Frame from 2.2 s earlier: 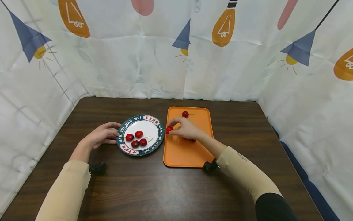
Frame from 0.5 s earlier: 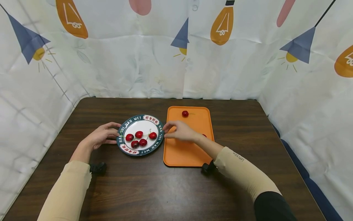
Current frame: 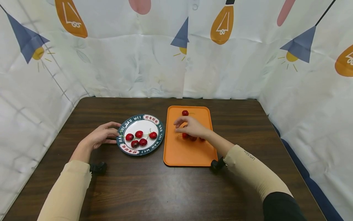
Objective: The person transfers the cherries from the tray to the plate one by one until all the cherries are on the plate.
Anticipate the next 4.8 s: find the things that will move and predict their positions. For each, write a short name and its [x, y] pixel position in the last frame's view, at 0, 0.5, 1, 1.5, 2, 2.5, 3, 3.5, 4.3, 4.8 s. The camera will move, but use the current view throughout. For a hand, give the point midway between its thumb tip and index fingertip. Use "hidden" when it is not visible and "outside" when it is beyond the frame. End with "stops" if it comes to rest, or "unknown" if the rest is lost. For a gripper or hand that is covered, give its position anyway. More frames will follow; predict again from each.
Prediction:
red cherry: [186, 129] [186, 129] [186, 129] [185, 129] [185, 131] [184, 125] [177, 124] [163, 128] [149, 133] [145, 135]
right hand: [170, 128] [177, 125] [180, 126] [179, 130] [178, 131] [178, 126] [170, 124] [156, 129] [142, 134] [140, 135]

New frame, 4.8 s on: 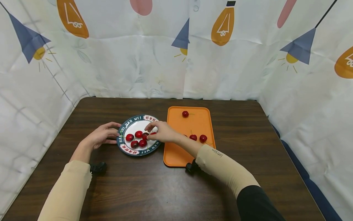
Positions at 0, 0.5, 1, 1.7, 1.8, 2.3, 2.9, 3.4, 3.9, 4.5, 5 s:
red cherry: [185, 114] [185, 114] [185, 114] [185, 114] [185, 114] [185, 114] [185, 114] [184, 114] [184, 116] [180, 114] [171, 115]
right hand: [140, 135] [145, 131] [156, 125] [173, 118] [175, 116] [181, 112] [181, 113] [178, 115] [177, 116] [172, 115] [164, 115]

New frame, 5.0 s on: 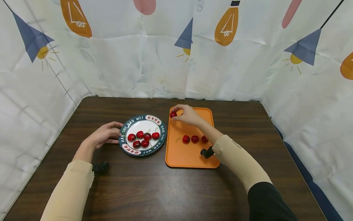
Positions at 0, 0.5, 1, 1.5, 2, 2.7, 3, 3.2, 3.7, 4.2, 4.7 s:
red cherry: [173, 115] [162, 120] [156, 127] [152, 130] stops
right hand: [166, 116] [154, 121] [148, 127] [145, 130] [147, 126] [159, 125] [165, 126] [169, 128] [176, 134] [178, 138] [178, 140]

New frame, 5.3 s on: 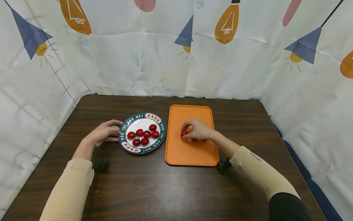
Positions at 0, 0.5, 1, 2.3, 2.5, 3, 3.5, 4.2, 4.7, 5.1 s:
red cherry: [184, 134] [179, 129] [166, 127] [139, 125] stops
right hand: [177, 136] [171, 131] [158, 128] [146, 125] [149, 124] [159, 126] [171, 127] [188, 129] [198, 132] [199, 136]

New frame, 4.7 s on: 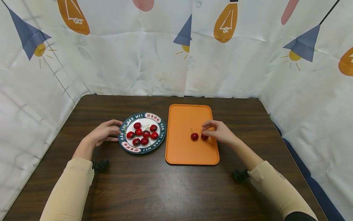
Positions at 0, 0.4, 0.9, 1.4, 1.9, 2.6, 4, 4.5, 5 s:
dark red cherry: [205, 136] [205, 136] [204, 136] [203, 133] [196, 130] [179, 127] [153, 123] [148, 122] [145, 126]
right hand: [198, 131] [199, 135] [199, 139] [197, 135] [190, 131] [173, 129] [145, 124] [140, 123] [140, 123]

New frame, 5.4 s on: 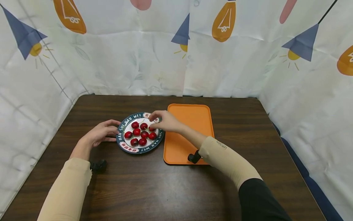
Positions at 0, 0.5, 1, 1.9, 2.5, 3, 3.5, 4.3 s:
dark red cherry: [192, 137] [192, 137] [192, 137] [192, 137] [192, 137] [192, 137] [192, 136] [188, 131]
right hand: [143, 123] [151, 125] [162, 127] [180, 129] [188, 132] [187, 138] [187, 138] [183, 132]

